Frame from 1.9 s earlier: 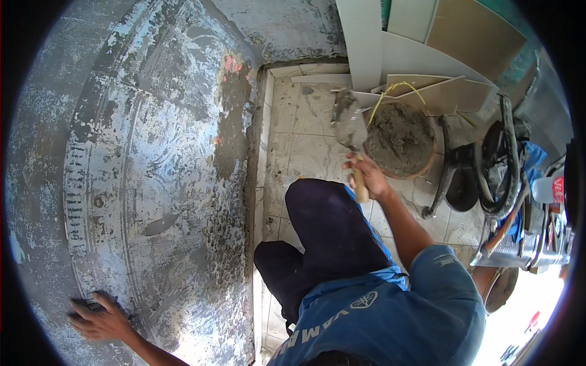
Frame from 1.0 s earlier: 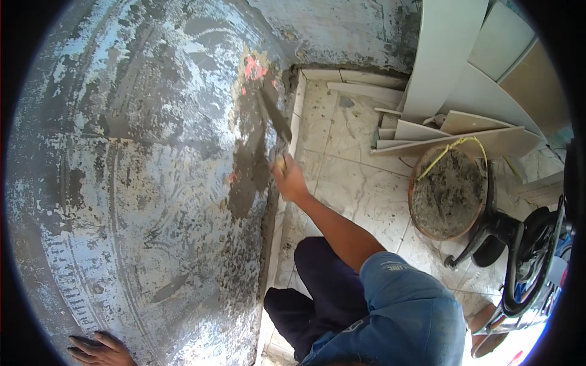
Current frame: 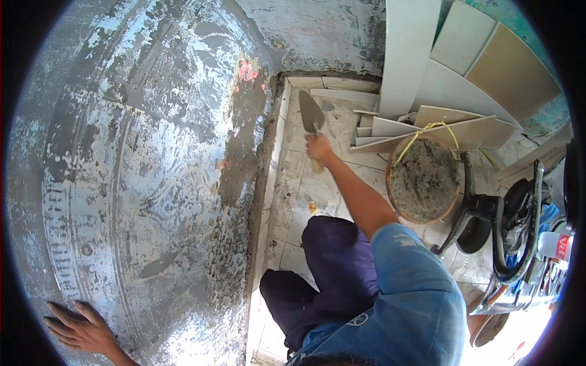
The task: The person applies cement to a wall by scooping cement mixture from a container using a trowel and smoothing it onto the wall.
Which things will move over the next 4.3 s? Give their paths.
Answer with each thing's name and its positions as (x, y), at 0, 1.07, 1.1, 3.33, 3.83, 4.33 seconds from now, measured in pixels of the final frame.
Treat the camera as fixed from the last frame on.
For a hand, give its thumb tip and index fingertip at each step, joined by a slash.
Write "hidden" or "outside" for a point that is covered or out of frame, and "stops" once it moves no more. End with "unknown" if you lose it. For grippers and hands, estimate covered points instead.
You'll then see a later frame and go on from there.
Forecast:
wooden-handled cement trowel: (312, 120) (298, 101) (303, 100) (442, 191) (257, 247) (210, 303)
right hand: (307, 139)/(308, 138) (284, 119)/(284, 123) (287, 118)/(288, 121) (460, 214)/(459, 200) (285, 266)/(278, 252) (228, 302)/(223, 293)

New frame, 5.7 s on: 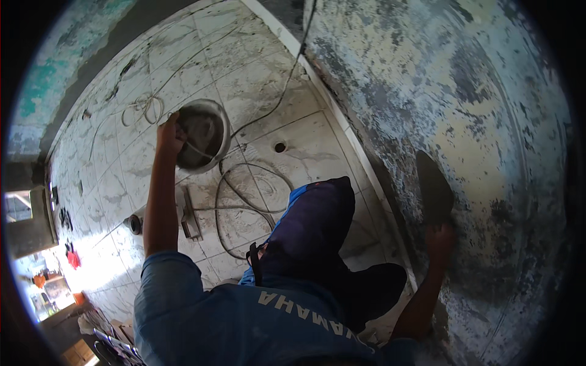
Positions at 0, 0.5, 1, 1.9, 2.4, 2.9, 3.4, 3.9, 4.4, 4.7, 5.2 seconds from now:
wooden-handled cement trowel: (437, 197) (424, 193) (385, 203) (338, 193) (341, 192) (424, 284) (407, 340) (424, 317) (425, 318) (427, 321) (433, 327)
small gray bucket with wire handle: (199, 135) (273, 180) (336, 173) (335, 174) (345, 171) stops
left hand: (178, 110)/(177, 117) (266, 154)/(253, 168) (346, 167)/(338, 172) (303, 157)/(311, 158) (286, 148)/(297, 149) (433, 169)/(445, 120) unknown
right hand: (431, 227)/(439, 223) (428, 225)/(435, 217) (399, 228)/(404, 222) (359, 187)/(357, 187) (364, 205)/(363, 195) (412, 308)/(422, 301) (398, 334)/(397, 334) (416, 315)/(414, 315) (416, 314)/(413, 316) (419, 318)/(416, 320) (420, 324)/(419, 325)

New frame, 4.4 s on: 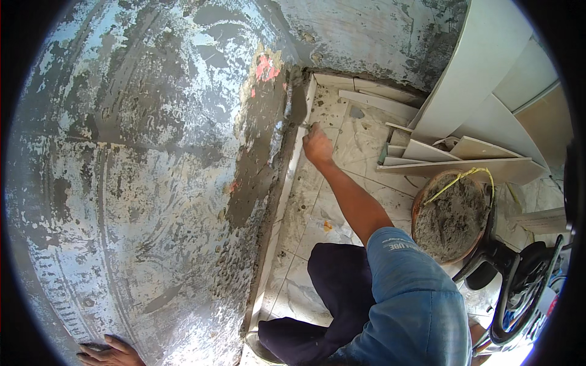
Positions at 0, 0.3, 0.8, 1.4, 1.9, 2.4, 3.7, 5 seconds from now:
wooden-handled cement trowel: (299, 110) (300, 97) (291, 85) (298, 122) (298, 134) (302, 113) (267, 318) (285, 339)
small gray bucket with wire handle: (258, 348) (258, 348) (258, 348) (258, 348) (258, 348) (258, 348) (258, 348) (272, 348)
left hand: (107, 332)/(82, 345) (107, 332)/(81, 346) (107, 332)/(81, 345) (106, 338)/(81, 347) (106, 337)/(81, 348) (104, 334)/(80, 345) (113, 347)/(96, 353) (280, 362)/(277, 353)
right hand: (307, 134)/(315, 129) (309, 117)/(317, 112) (310, 114)/(314, 110) (308, 149)/(315, 144) (310, 159)/(316, 155) (312, 143)/(316, 137) (298, 331)/(293, 317) (277, 335)/(274, 330)

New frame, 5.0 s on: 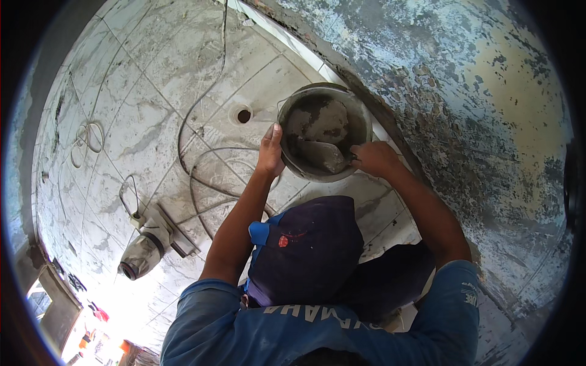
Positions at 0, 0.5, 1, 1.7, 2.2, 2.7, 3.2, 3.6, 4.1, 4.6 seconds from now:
wooden-handled cement trowel: (327, 156) (384, 185) (460, 289) (448, 240) (457, 244) (469, 246) (476, 259) (465, 251) (389, 313) (437, 234)
small gray bucket with wire handle: (324, 132) (319, 121) stops
left hand: (276, 124)/(291, 119) (238, 97)/(237, 85) unknown
right hand: (355, 164)/(357, 154) (401, 214)/(403, 203) (443, 298)/(441, 297) (436, 239)/(435, 240) (442, 246)/(441, 246) (449, 249)/(448, 251) (458, 262)/(456, 262) (447, 255)/(446, 257) (381, 316)/(380, 312) (420, 227)/(421, 229)

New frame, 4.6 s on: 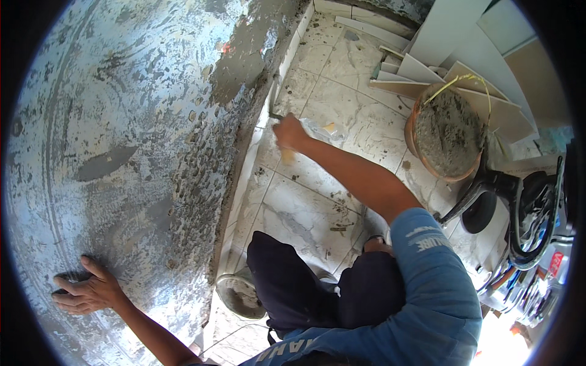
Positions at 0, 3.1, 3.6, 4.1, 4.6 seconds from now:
wooden-handled cement trowel: (273, 102) (456, 176) (447, 146) (356, 84) (349, 28)
right hand: (276, 147)/(279, 139) (464, 195)/(464, 209) (446, 175)/(442, 185) (351, 103)/(344, 105) (318, 29)/(323, 34)

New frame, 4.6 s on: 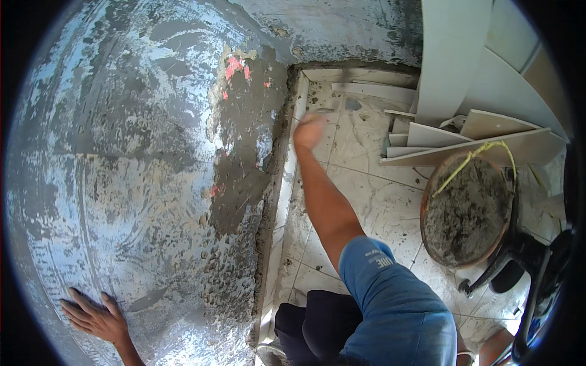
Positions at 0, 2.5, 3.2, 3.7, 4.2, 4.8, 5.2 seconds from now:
wooden-handled cement trowel: (337, 102) (491, 228) (479, 233) (468, 240) (467, 237) (403, 217) (368, 122)
right hand: (305, 117)/(313, 119) (504, 239)/(514, 246) (498, 248)/(509, 257) (479, 253)/(488, 267) (471, 264)/(469, 274) (400, 256)/(392, 252) (329, 149)/(334, 147)

